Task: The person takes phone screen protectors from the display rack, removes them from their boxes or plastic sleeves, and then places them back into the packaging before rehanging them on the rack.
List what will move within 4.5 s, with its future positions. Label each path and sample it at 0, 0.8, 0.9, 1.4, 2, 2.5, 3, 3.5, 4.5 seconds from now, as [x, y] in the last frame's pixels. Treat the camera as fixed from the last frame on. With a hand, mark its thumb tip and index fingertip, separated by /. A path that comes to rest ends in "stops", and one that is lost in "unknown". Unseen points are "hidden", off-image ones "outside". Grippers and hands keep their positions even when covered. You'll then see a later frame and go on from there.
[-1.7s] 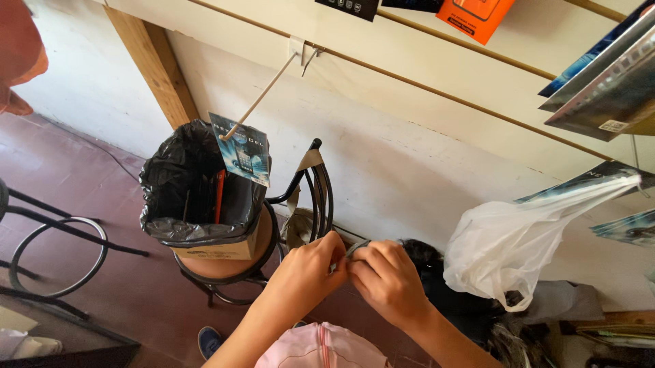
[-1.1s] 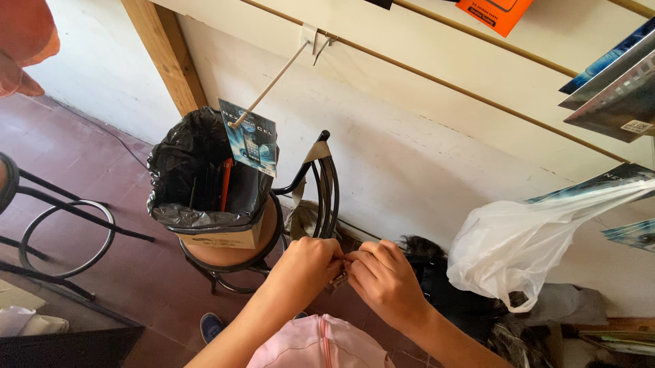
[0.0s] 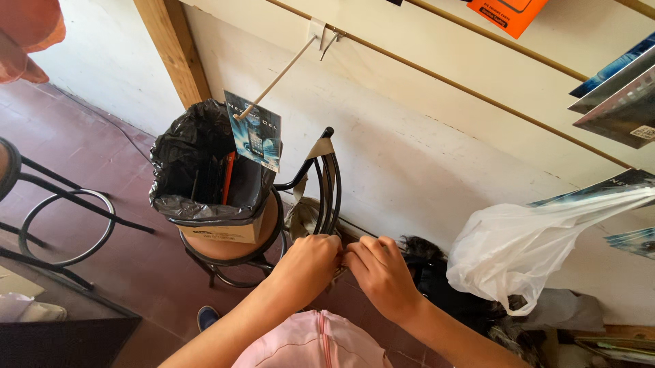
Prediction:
black and yellow GLASS pouch: [341, 266] [337, 266] [339, 272] [343, 283] [346, 290] [347, 291] [370, 284] [403, 303] [381, 297]
left hand: [331, 254]/[327, 261] [320, 308]/[349, 229] [329, 330]/[359, 232] [341, 315]/[365, 246] [341, 319]/[364, 255] [349, 323]/[368, 252] [379, 298]/[391, 250] [409, 309]/[430, 270] [393, 327]/[415, 255]
right hand: [351, 254]/[349, 256] [357, 268]/[361, 273] [365, 273]/[366, 285] [369, 295]/[380, 312] [387, 312]/[384, 297] [365, 292]/[377, 298] [386, 304]/[400, 311] [424, 317]/[435, 329] [396, 297]/[414, 310]

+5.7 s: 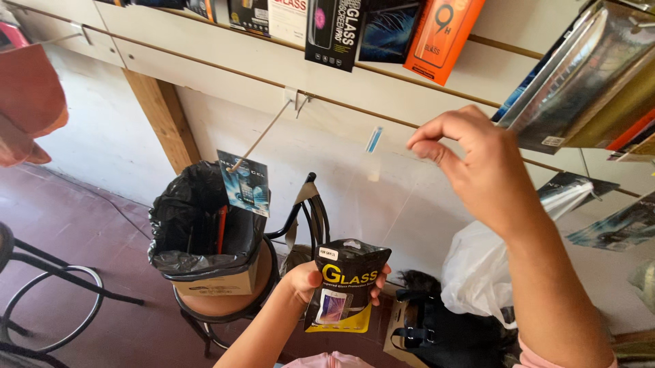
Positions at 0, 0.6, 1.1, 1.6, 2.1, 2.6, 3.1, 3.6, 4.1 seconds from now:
black and yellow GLASS pouch: [344, 289] [333, 280] [333, 278] [328, 277] [331, 277] [336, 263] [345, 258] [351, 265] [347, 268]
clear screen protector with blue tab: [387, 189] [369, 180] [339, 219] hidden hidden hidden hidden hidden hidden
left hand: [312, 277]/[387, 270] [298, 271]/[374, 259] [302, 273]/[372, 257] [300, 271]/[366, 256] [300, 271]/[363, 250] [321, 280]/[331, 220] [344, 256]/[341, 251] [355, 253]/[346, 254] [348, 255]/[340, 252]
right hand: [412, 147]/[415, 144] [403, 136]/[406, 133] [358, 213]/[360, 214] [345, 271]/[351, 255] [361, 250]/[362, 228] [369, 253]/[372, 255] [359, 253]/[357, 252] [359, 254]/[360, 256] [352, 256]/[354, 257]

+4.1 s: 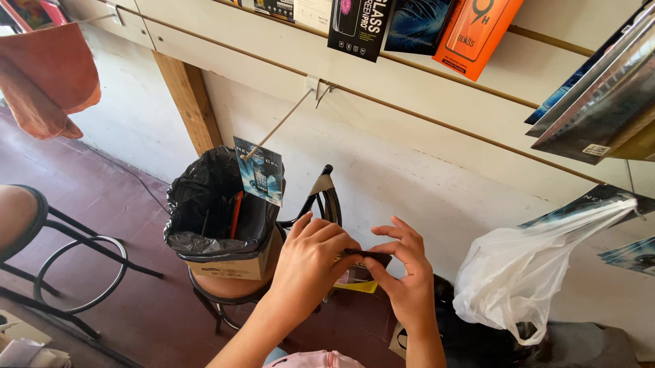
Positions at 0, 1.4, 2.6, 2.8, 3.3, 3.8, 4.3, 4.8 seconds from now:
black and yellow GLASS pouch: [360, 268] [355, 263] [523, 130] [561, 88] [558, 70] [557, 42] [552, 19] [554, 11]
left hand: [362, 255]/[354, 251] [347, 246]/[342, 250] [350, 215]/[340, 183] [356, 213]/[349, 186] [365, 213]/[359, 188] [356, 213]/[351, 188] [345, 214]/[342, 193] [320, 223]/[324, 207]
right hand: [367, 257]/[368, 257] [372, 254]/[369, 255] [515, 151]/[546, 126] [550, 106]/[589, 77] [551, 83]/[590, 41] [545, 90]/[575, 26] [516, 74]/[549, 33] [519, 63]/[538, 26]

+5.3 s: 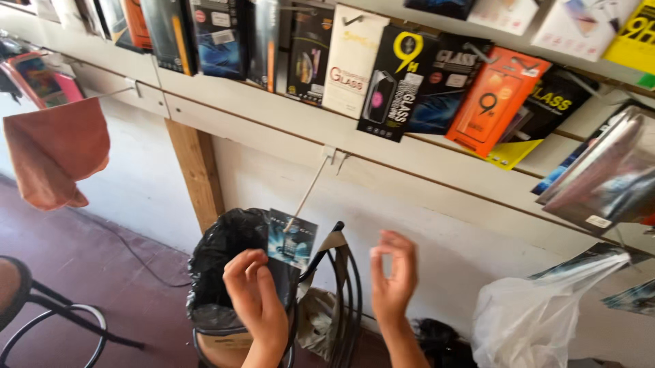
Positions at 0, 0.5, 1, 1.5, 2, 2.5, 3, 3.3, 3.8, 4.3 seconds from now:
blue NexCel package: [292, 239] [286, 242] [263, 278] [262, 275] [343, 294] [412, 305] [435, 312] [448, 311] [448, 309] [458, 310]
left hand: [258, 269]/[255, 255] [216, 255]/[215, 243] [201, 259]/[202, 246] [213, 259]/[222, 251] [330, 291]/[326, 291] [388, 298]/[388, 295] [409, 307]/[410, 304] [417, 307]/[416, 303] [418, 302]/[416, 300] [429, 300]/[426, 300]
right hand: [377, 250]/[376, 251] [308, 245]/[304, 238] [302, 263]/[303, 247] [303, 265]/[305, 249] [370, 276]/[391, 244] [427, 285]/[437, 257] [452, 293]/[463, 264] [461, 297]/[469, 266] [471, 305]/[482, 264] [472, 293]/[484, 257]

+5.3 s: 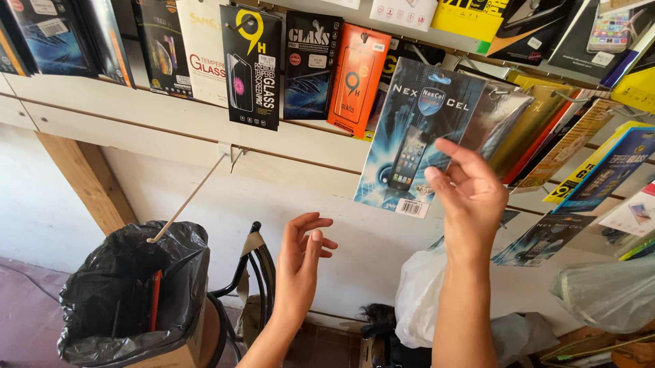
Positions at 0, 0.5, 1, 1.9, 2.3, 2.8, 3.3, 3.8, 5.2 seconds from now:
blue NexCel package: [418, 138] [416, 129] [409, 101] [400, 97] stops
shiny silver sleeve: [501, 121] [501, 121] [501, 121] [501, 121] [469, 132] [461, 129] [470, 128] [491, 150] [386, 295]
left hand: [315, 233]/[319, 218] [313, 236]/[319, 224] [305, 238]/[311, 227] [294, 244]/[302, 235] [312, 251]/[319, 242] [312, 254]/[320, 245] [311, 257]/[319, 247] [316, 260]/[324, 251] [396, 317]/[373, 263]
right hand: [427, 170]/[441, 143] [427, 156]/[437, 129] [417, 140]/[418, 109] [373, 169]/[373, 155] [420, 162]/[467, 157] [416, 157]/[463, 149] [426, 155]/[474, 150] [430, 182]/[483, 174] [416, 320]/[429, 311]

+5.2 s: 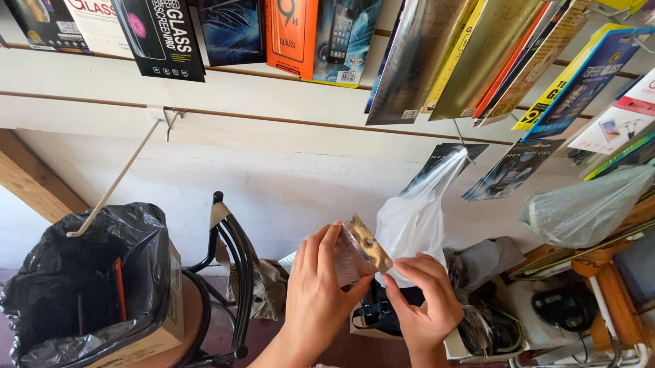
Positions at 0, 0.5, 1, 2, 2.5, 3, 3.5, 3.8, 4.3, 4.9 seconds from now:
shiny silver sleeve: [353, 256] [357, 257] [356, 297] [354, 299] [357, 292] [357, 287] [348, 284] [343, 287] [330, 307] [324, 305]
clear glass screen protector: hidden hidden hidden hidden hidden hidden hidden [365, 240] [366, 201] [353, 218]
left hand: [367, 274]/[337, 224] [370, 273]/[330, 231] [366, 346]/[385, 279] [371, 340]/[371, 288] [365, 327]/[365, 279] [368, 323]/[362, 278] [363, 322]/[365, 288] [355, 327]/[371, 300] [336, 336]/[367, 307] [328, 342]/[362, 307]
right hand: [386, 275]/[398, 265] [403, 258]/[404, 253] [402, 260]/[398, 259] [374, 297]/[378, 300] [370, 292]/[390, 311] [366, 285]/[383, 304] [361, 279]/[365, 276] [374, 241]/[376, 243] [396, 173]/[415, 146] [389, 187]/[409, 169]

